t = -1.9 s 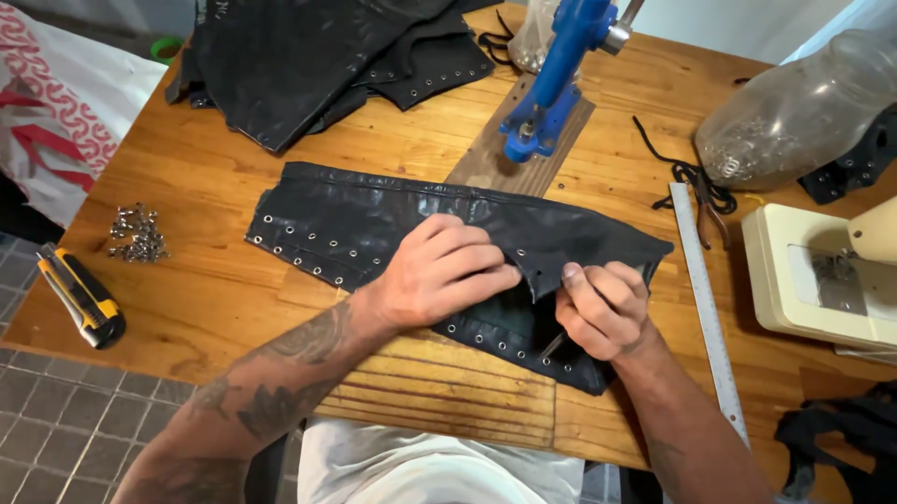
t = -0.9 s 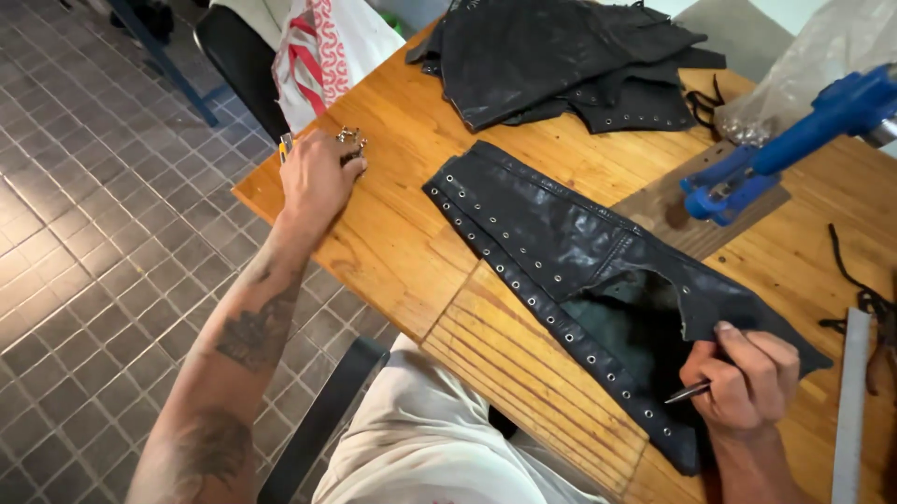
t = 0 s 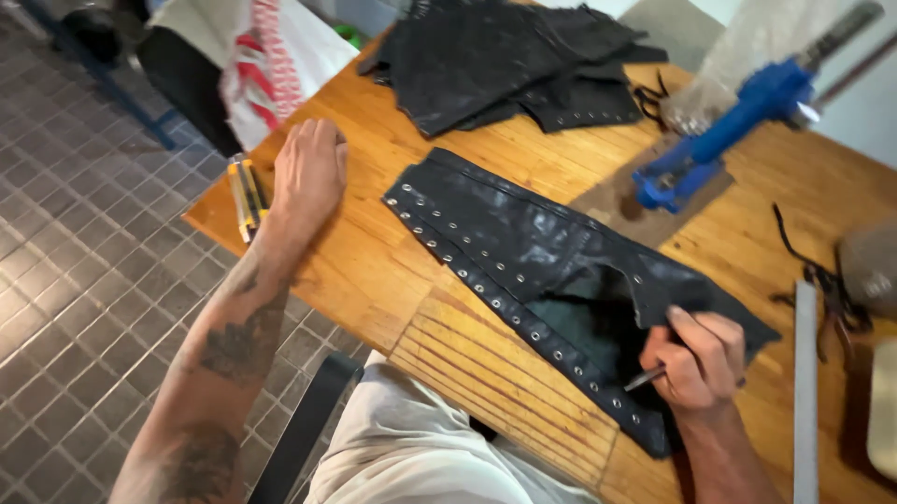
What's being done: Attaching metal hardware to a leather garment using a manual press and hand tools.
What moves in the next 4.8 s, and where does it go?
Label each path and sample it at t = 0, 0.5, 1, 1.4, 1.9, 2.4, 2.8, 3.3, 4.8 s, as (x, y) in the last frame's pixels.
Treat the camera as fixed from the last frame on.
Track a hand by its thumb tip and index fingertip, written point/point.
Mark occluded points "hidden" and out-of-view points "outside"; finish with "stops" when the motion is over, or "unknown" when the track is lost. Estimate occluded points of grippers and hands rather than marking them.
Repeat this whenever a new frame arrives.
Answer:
black leather garment piece with eyelet rows and green lining: (568, 273) (582, 277) (590, 286) (593, 288) (584, 295) (582, 284) (598, 277) (595, 275) (585, 277)
purple thread snips: (646, 378) (653, 383) (681, 393) (683, 387) (736, 315) (764, 187) (756, 159) (753, 166) outside
metal press lever with blue grip: (858, 74) (858, 74) (858, 74) (858, 74) (858, 74) (858, 74) (858, 74) (858, 74) outside
left hand: (343, 152)/(338, 149) (658, 295)/(668, 287) (679, 311)/(691, 302) (686, 320)/(707, 318) (674, 279)/(686, 253) (665, 182)/(655, 168) (669, 168)/(661, 161) (669, 172)/(667, 163) (673, 188)/(679, 172)
right hand: (657, 329)/(661, 348) (658, 338)/(656, 351) (678, 334)/(677, 357) (680, 332)/(680, 356) (682, 280)/(718, 316) (691, 189)/(747, 206) (681, 174)/(692, 164) (682, 178)/(693, 160) outside

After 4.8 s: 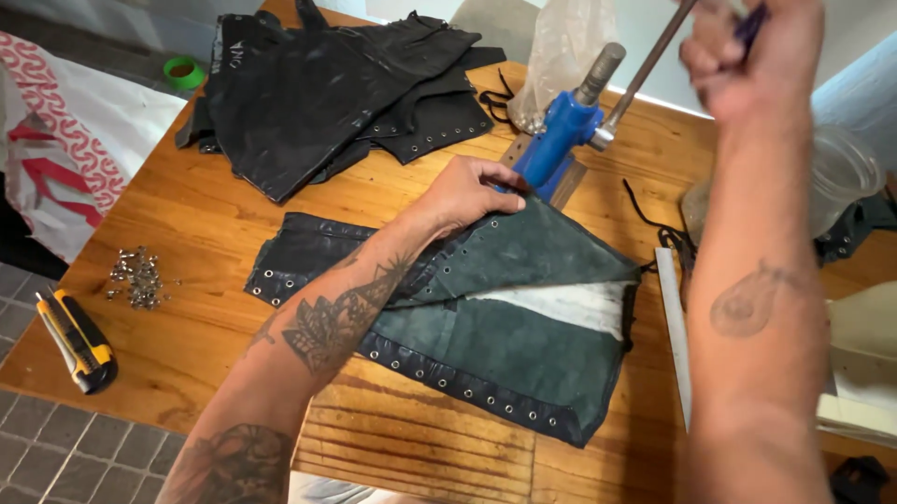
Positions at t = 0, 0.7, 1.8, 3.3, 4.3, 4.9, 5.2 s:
black leather garment piece with eyelet rows and green lining: (469, 308) (471, 296) (466, 295) (446, 318) (462, 335) (462, 344) (463, 347)
purple thread snips: (750, 28) (781, 42) (579, 249) (585, 429) (649, 388) (647, 488) outside
metal press lever with blue grip: (664, 42) (673, 64) hidden hidden hidden hidden hidden
left hand: (524, 205)/(527, 186) (525, 204)/(524, 183) (522, 203)/(523, 181) (406, 286)/(409, 257) (285, 292)/(265, 288) (282, 393)/(269, 382) (278, 407)/(272, 401)
right hand: outside outside (569, 196)/(583, 149) (573, 403)/(564, 397) (599, 384)/(617, 347) (632, 456)/(624, 458) (622, 480)/(620, 462)

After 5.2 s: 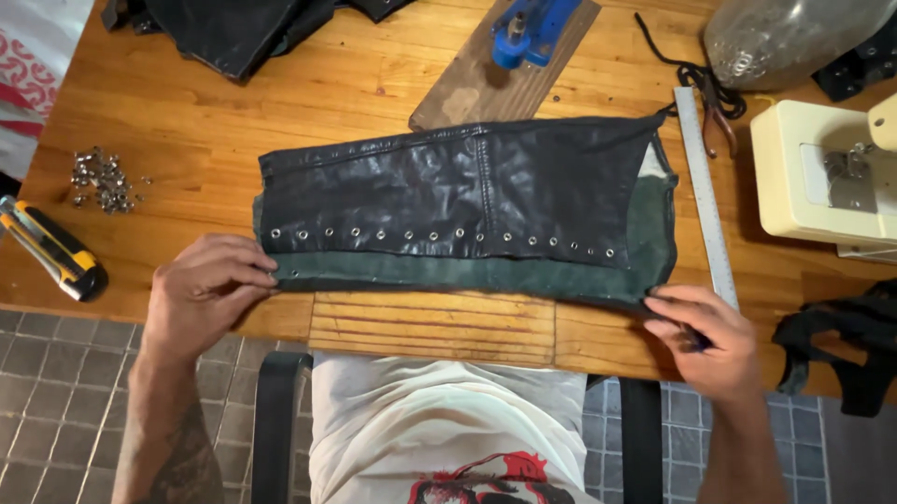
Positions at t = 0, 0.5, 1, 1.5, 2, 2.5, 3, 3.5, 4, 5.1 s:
black leather garment piece with eyelet rows and green lining: (469, 207) (467, 207) (470, 205) (463, 207) (472, 212) (472, 213) (472, 209) (467, 216) (471, 219) (471, 225)
purple thread snips: (695, 337) (649, 265) (663, 236) (717, 223) (689, 256) (671, 272) (690, 279) (699, 282) (663, 251) (705, 255)
left hand: (282, 290)/(274, 284) (264, 236)/(252, 218) (260, 197)/(254, 213) (245, 184)/(241, 189) (278, 198)/(251, 193) (275, 200)/(286, 187) (278, 209)/(255, 176) (269, 213)/(256, 198) (299, 228)/(299, 194) (262, 194)/(249, 177)
right hand: (647, 323)/(645, 304) (613, 274)/(614, 246) (617, 234)/(645, 244) (685, 215)/(688, 219) (642, 255)/(649, 223) (627, 267)/(624, 246) (640, 261)/(648, 247) (651, 275)/(649, 264) (615, 279)/(603, 234) (695, 260)/(704, 227)

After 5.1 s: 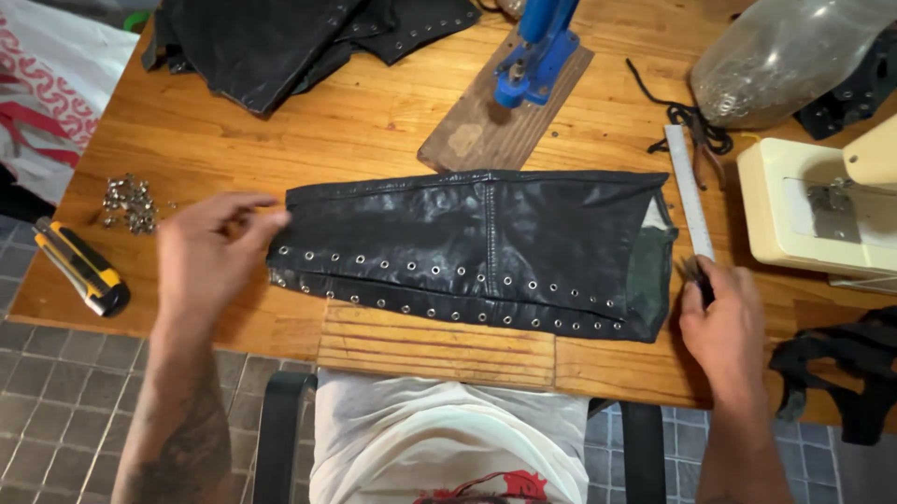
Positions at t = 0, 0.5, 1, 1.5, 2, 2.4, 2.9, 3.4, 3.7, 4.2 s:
black leather garment piece with eyelet rows and green lining: (476, 249) (472, 250) (472, 263) (498, 268) (509, 264) (515, 252) (532, 244) (542, 246) stops
left hand: (285, 217)/(274, 202) (311, 240)/(277, 213) (324, 330)/(303, 299) (362, 407)/(351, 373) (397, 440)/(415, 424) (434, 398)/(427, 411) (442, 413)/(436, 424) (468, 411)/(445, 422) (486, 456)/(443, 436) (476, 440)/(442, 444)
right hand: (690, 286)/(698, 255) (624, 313)/(639, 267) (616, 235)/(621, 243) (666, 223)/(641, 185) (605, 158)/(620, 180) (608, 116)/(624, 149) (612, 104)/(623, 137) (672, 109)/(676, 152) (646, 132)/(669, 170) (642, 123)/(657, 164)

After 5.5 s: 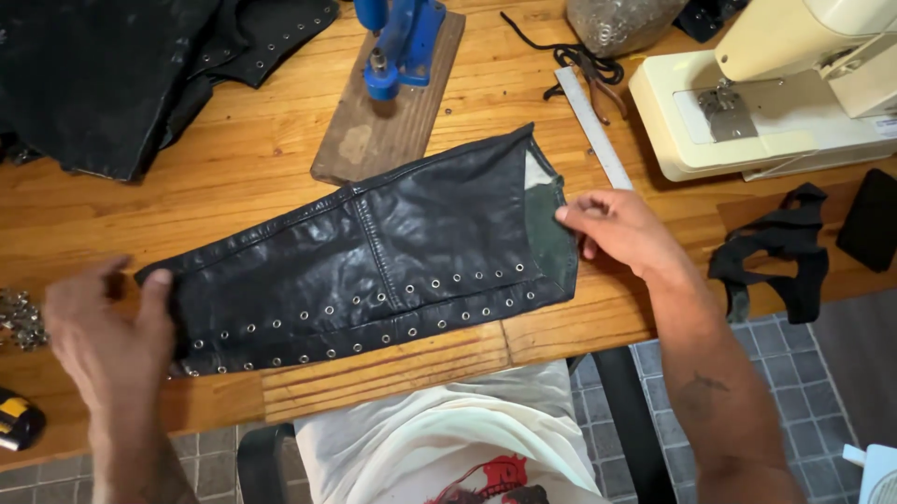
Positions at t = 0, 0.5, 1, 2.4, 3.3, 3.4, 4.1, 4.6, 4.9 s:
black leather garment piece with eyelet rows and green lining: (376, 263) (384, 258) (392, 253) (361, 264) (419, 260) (423, 259) (438, 248) stops
left hand: (168, 275)/(133, 264) (259, 349)/(219, 268) (196, 250)/(192, 242) (159, 305)/(139, 312) (309, 375)/(286, 303) (301, 376)/(267, 297) (317, 329)/(299, 321) (329, 356)/(335, 372) (315, 373)/(342, 379)
right hand: (559, 218)/(563, 220) (559, 213)/(561, 207) (567, 218)/(571, 211) (482, 316)/(472, 288) (371, 349)/(365, 299) (345, 377)/(353, 299) (442, 263)/(404, 267) (456, 266)/(432, 279) (462, 268)/(441, 279)

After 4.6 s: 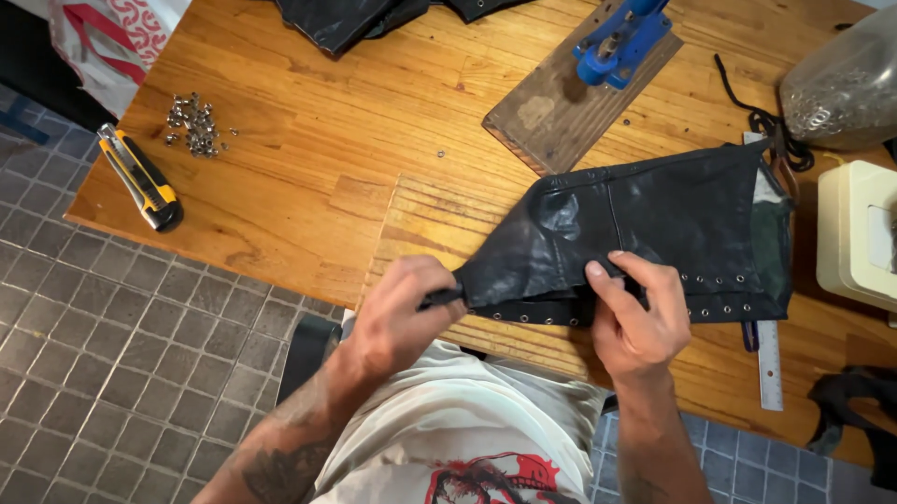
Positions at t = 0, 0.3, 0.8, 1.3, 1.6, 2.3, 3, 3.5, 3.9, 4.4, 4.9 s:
black leather garment piece with eyelet rows and green lining: (610, 245) (610, 245) (603, 244) (626, 247) (677, 246) (698, 258) (675, 239) (671, 235) (656, 235) (649, 235) (637, 241)
left hand: (465, 291)/(464, 308) (455, 299)/(468, 316) (420, 253)/(417, 227) (456, 265)/(480, 212) (576, 351)/(601, 271) (599, 346)/(644, 331) (555, 323)/(565, 297) (541, 327)/(542, 310) (557, 369)/(545, 323) (503, 312)/(511, 306) (499, 308)/(508, 293)
right hand: (616, 269)/(585, 269) (616, 273)/(588, 275) (509, 355)/(511, 313) (528, 373)/(553, 277) (610, 348)/(633, 288) (661, 356)/(671, 303) (639, 328)/(661, 266) (606, 299)/(591, 256) (591, 307)/(578, 293) (545, 292)/(539, 280) (537, 303)/(525, 292)

